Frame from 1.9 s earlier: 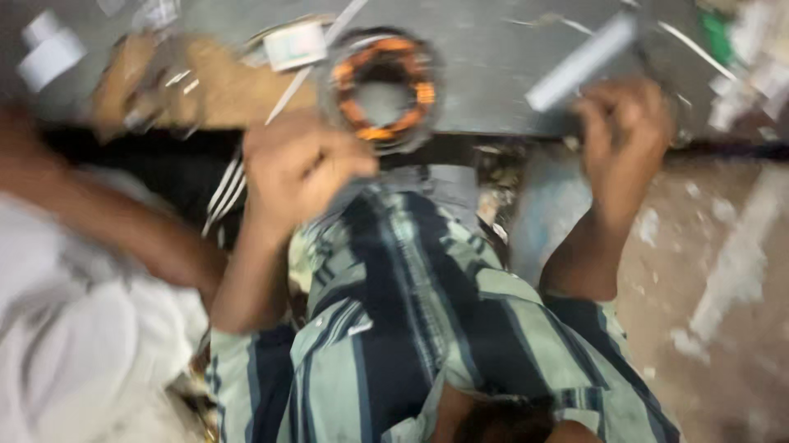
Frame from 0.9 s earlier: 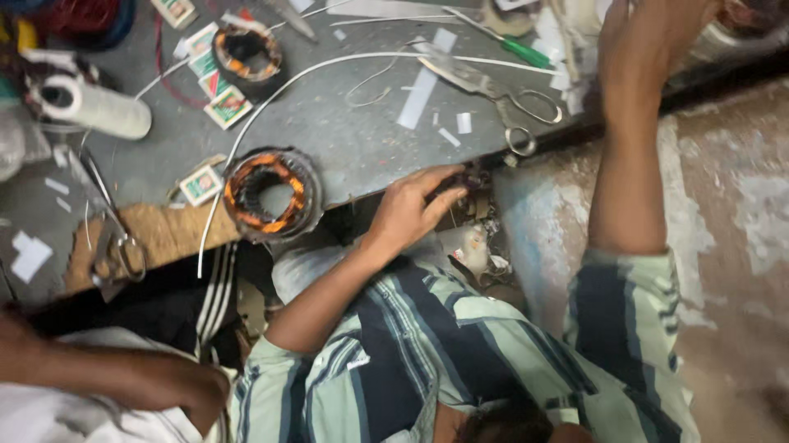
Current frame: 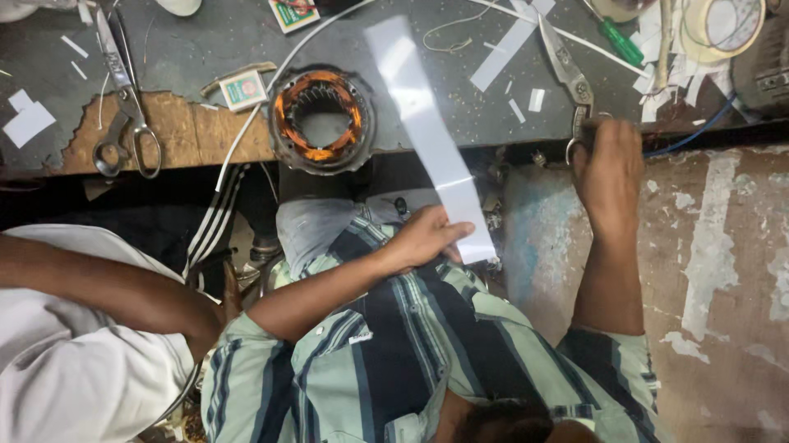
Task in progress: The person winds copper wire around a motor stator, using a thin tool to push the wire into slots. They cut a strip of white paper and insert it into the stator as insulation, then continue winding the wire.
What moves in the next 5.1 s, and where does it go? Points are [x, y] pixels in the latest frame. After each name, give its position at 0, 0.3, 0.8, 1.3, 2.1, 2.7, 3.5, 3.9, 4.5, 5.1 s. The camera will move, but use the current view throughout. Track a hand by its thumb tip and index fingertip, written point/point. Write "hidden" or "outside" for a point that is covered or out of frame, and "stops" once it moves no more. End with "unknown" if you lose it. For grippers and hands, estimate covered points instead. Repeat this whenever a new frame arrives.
large steel scissors: [577, 89] [542, 122] [444, 225] [430, 209] [434, 210] [437, 207] [447, 209] [449, 212] [450, 207] [456, 203]
wide white insulation paper strip: [432, 138] [427, 99] [418, 109] [416, 120] [420, 131] [422, 133] [446, 130] [451, 128] [450, 129] [463, 113]
left hand: [465, 221]/[471, 219] [438, 185]/[442, 177] [416, 157]/[417, 144] [413, 168]/[413, 156] [414, 172]/[416, 161] [412, 169]/[413, 157] [415, 157]/[415, 144] [418, 155]/[418, 140] [415, 149]/[413, 135] [424, 151]/[424, 136]
right hand: [582, 148]/[589, 127] [532, 177]/[550, 156] [446, 272]/[449, 255] [432, 260]/[441, 246] [435, 259]/[444, 250] [441, 255]/[447, 247] [451, 257]/[454, 250] [444, 252]/[452, 248] [444, 256]/[454, 243] [446, 248]/[451, 230]

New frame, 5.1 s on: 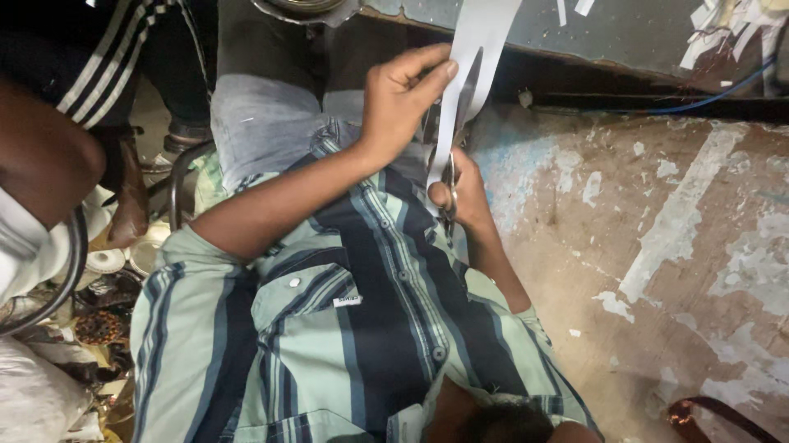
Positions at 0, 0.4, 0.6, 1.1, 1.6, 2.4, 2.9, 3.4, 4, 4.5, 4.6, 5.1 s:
copper-wound motor stator: [306, 6] [306, 6] [306, 6] [306, 6] [306, 6] [306, 6] [306, 6] [393, 36] [408, 29] [404, 37] [393, 28] [375, 7]
large steel scissors: [456, 138] [462, 133] [473, 129] [491, 68] outside outside outside stops
wide white insulation paper strip: [488, 31] [500, 20] [517, 14] [541, 1] outside outside stops
narrow white insulation paper strip: hidden hidden hidden hidden hidden outside [514, 102] [497, 80] [474, 32] [463, 28] [459, 37] [460, 29]
left hand: [452, 63]/[455, 43] [462, 38]/[462, 20] [473, 57]/[474, 35] outside outside outside [574, 19]/outside outside outside [430, 8]/outside [423, 35]/outside [421, 40]/outside
right hand: [424, 184]/[433, 166] [432, 181]/[435, 169] [449, 177]/[446, 157] [440, 128]/[451, 114] [503, 12]/outside [559, 46]/[573, 34] [548, 84]/[558, 43] [530, 32]/[535, 16] [477, 47]/[495, 63] [453, 33]/[474, 40] [457, 48]/[478, 32] [470, 55]/[485, 39]

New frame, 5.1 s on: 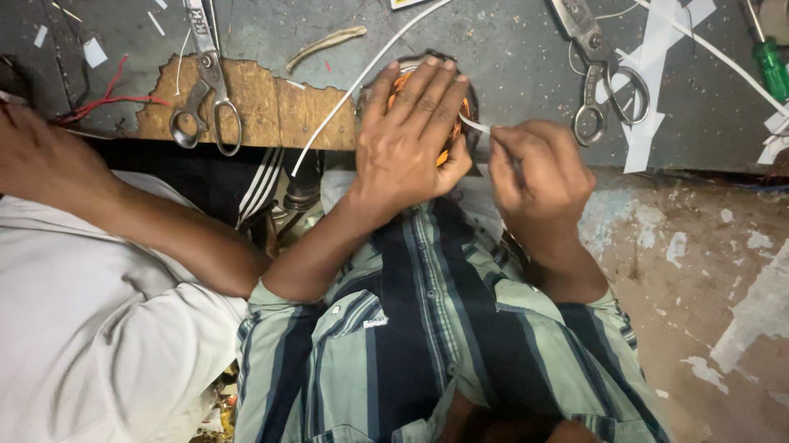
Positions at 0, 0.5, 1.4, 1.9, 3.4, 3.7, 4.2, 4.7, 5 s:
copper-wound motor stator: [423, 113] [418, 112] [465, 121] [464, 117] [475, 107] [484, 117] [485, 116] [478, 108] [483, 99]
narrow white insulation paper strip: [481, 127] [456, 251] [530, 57] [512, 121] [528, 98] [552, 65] [529, 119] [538, 136] [507, 155]
left hand: [455, 136]/[458, 79] [471, 170]/[496, 100] [449, 89]/[478, 44] [449, 96]/[481, 56] [464, 94]/[452, 57] [487, 87]/[518, 48] [489, 102]/[518, 66] [500, 130]/[517, 73] [500, 136]/[516, 73]
right hand: [494, 143]/[502, 132] [460, 187]/[473, 155] [572, 56]/[555, 53] [529, 132]/[524, 118] [538, 149]/[532, 100] [596, 71]/[573, 65] [542, 137]/[537, 120] [533, 136]/[546, 140] [507, 167]/[514, 162]

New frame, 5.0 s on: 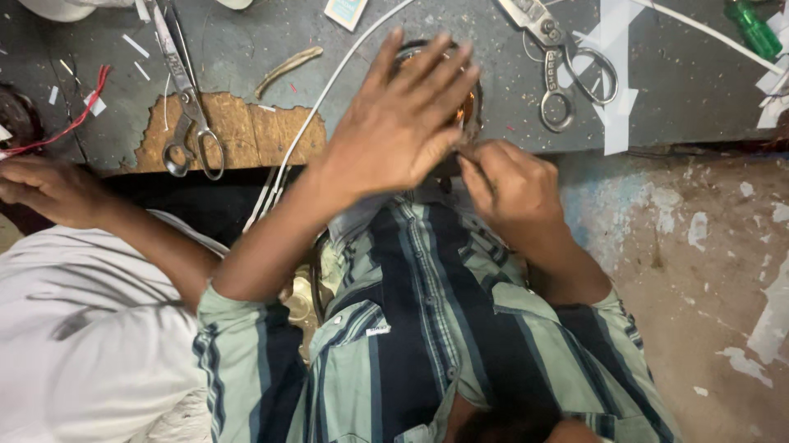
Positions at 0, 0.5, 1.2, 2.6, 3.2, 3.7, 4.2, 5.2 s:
copper-wound motor stator: [427, 98] [440, 120] [442, 123] [431, 115] [439, 124] [432, 131] [422, 127] [408, 140]
narrow white insulation paper strip: [462, 149] [484, 97] [486, 120] [463, 166] [507, 97] [467, 155] [467, 144] hidden
left hand: [453, 132]/[458, 69] [430, 116]/[411, 76] [446, 104]/[472, 79] [449, 76]/[441, 2] [453, 103]/[482, 65] [455, 103]/[472, 87] [451, 104]/[466, 87] [418, 98]/[418, 76]
right hand: [464, 161]/[470, 156] [494, 131]/[491, 114] [499, 131]/[500, 119] [472, 182]/[486, 141] [524, 103]/[529, 97] [481, 167]/[478, 163] [474, 150]/[483, 150] [500, 107]/[502, 78]

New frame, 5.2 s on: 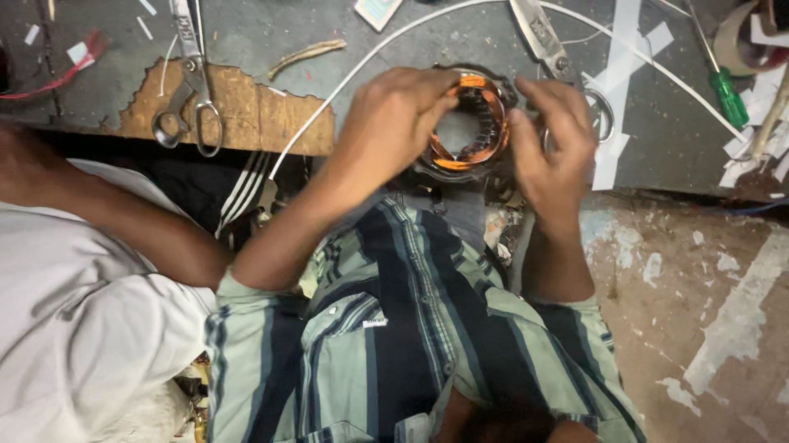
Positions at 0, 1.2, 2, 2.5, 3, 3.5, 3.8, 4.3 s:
copper-wound motor stator: [462, 124] [448, 107] [418, 93] [418, 93] [418, 93] [432, 97] [437, 92] [437, 92]
thin copper wire strand: hidden hidden [470, 175] [441, 184] [466, 180] [488, 176] [480, 178] [465, 181]
left hand: [451, 92]/[455, 71] [423, 189]/[379, 126] [445, 179]/[465, 158] [320, 273]/[324, 266] [304, 176]/[290, 160] [427, 136]/[438, 123] [428, 221]/[445, 213] [424, 174]/[424, 163]
right hand: [520, 115]/[527, 89] [465, 196]/[496, 163] [532, 230]/[526, 220] [522, 143]/[508, 146] [705, 286]/[709, 293] [543, 172]/[549, 142] [666, 214]/[648, 212] [500, 189]/[504, 186]

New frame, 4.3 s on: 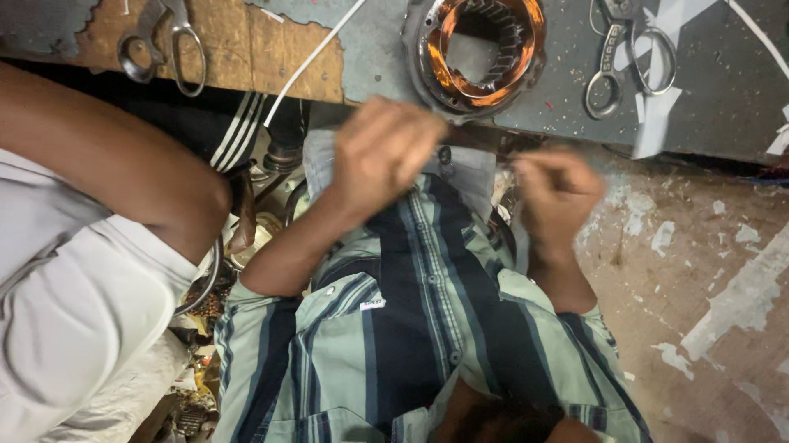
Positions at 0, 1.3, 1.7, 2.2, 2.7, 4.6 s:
thin copper wire strand: [491, 153] [500, 150] [506, 145] [514, 123] [495, 118] hidden
left hand: [445, 142]/[447, 130] [444, 126]/[465, 105] [452, 130]/[470, 99] [445, 130]/[465, 98] [428, 121]/[431, 106] [456, 153]/[477, 140]
right hand: [527, 162]/[533, 159] [531, 156]/[542, 150] [533, 151]/[546, 144] [535, 129]/[546, 127] [524, 128]/[536, 122] [500, 162]/[524, 145]

